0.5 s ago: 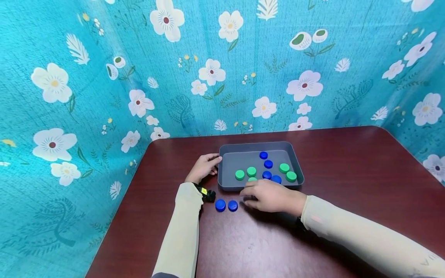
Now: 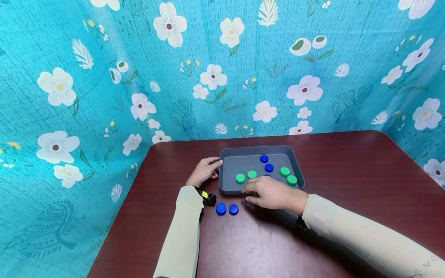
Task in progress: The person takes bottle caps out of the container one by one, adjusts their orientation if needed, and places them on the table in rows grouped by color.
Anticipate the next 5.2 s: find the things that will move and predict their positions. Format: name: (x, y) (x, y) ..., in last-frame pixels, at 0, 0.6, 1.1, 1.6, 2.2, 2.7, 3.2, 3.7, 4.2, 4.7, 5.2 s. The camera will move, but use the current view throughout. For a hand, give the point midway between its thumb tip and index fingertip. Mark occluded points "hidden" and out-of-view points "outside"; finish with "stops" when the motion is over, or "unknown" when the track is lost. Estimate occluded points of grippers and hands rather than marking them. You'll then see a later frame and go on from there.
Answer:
right hand: (248, 198) (251, 187) (259, 179) (261, 171) (261, 163) (261, 158) (260, 158) (259, 158) (260, 162) stops

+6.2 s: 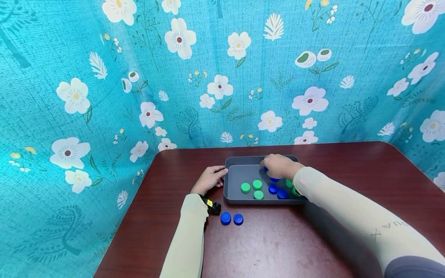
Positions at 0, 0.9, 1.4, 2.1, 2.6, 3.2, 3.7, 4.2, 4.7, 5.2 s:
blue bottle cap: (266, 169) (267, 169) (264, 169) (264, 174) (268, 175) (271, 175) (276, 175) (279, 173) (281, 176) (283, 179)
right hand: (268, 170) (268, 169) (266, 169) (265, 174) (268, 176) (270, 177) (276, 177) (277, 176) (279, 179) (282, 183)

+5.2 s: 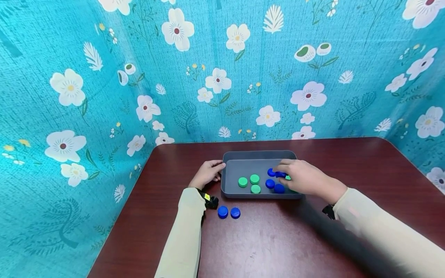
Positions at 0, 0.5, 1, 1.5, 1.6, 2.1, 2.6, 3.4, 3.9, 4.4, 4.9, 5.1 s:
blue bottle cap: (281, 175) (278, 179) (275, 183) (273, 185) (272, 186) (270, 189) (267, 192) (263, 197) (260, 198) (256, 203) (253, 206) (252, 206)
right hand: (279, 178) (276, 182) (274, 186) (272, 188) (272, 189) (268, 192) (265, 195) (261, 199) (259, 201) (254, 206) (251, 209) (250, 209)

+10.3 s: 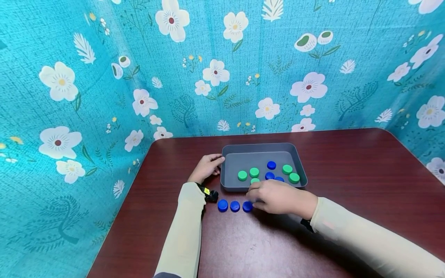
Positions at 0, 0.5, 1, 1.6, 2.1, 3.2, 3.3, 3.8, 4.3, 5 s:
right hand: (254, 203) (258, 189) (265, 183) (273, 181) (275, 180) (279, 180) (279, 180) (281, 179) (283, 178) (281, 175)

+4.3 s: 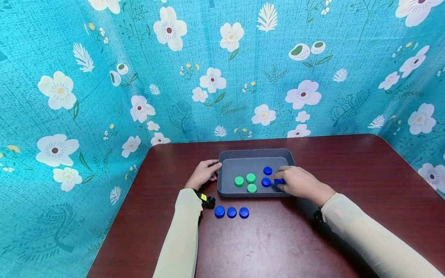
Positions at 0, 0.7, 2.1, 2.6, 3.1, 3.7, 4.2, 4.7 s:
blue bottle cap: (280, 181) (278, 178) (280, 175) (274, 179) (268, 183) (265, 187) (263, 191) (263, 191)
right hand: (279, 183) (277, 180) (279, 176) (272, 181) (267, 184) (265, 188) (262, 192) (262, 194)

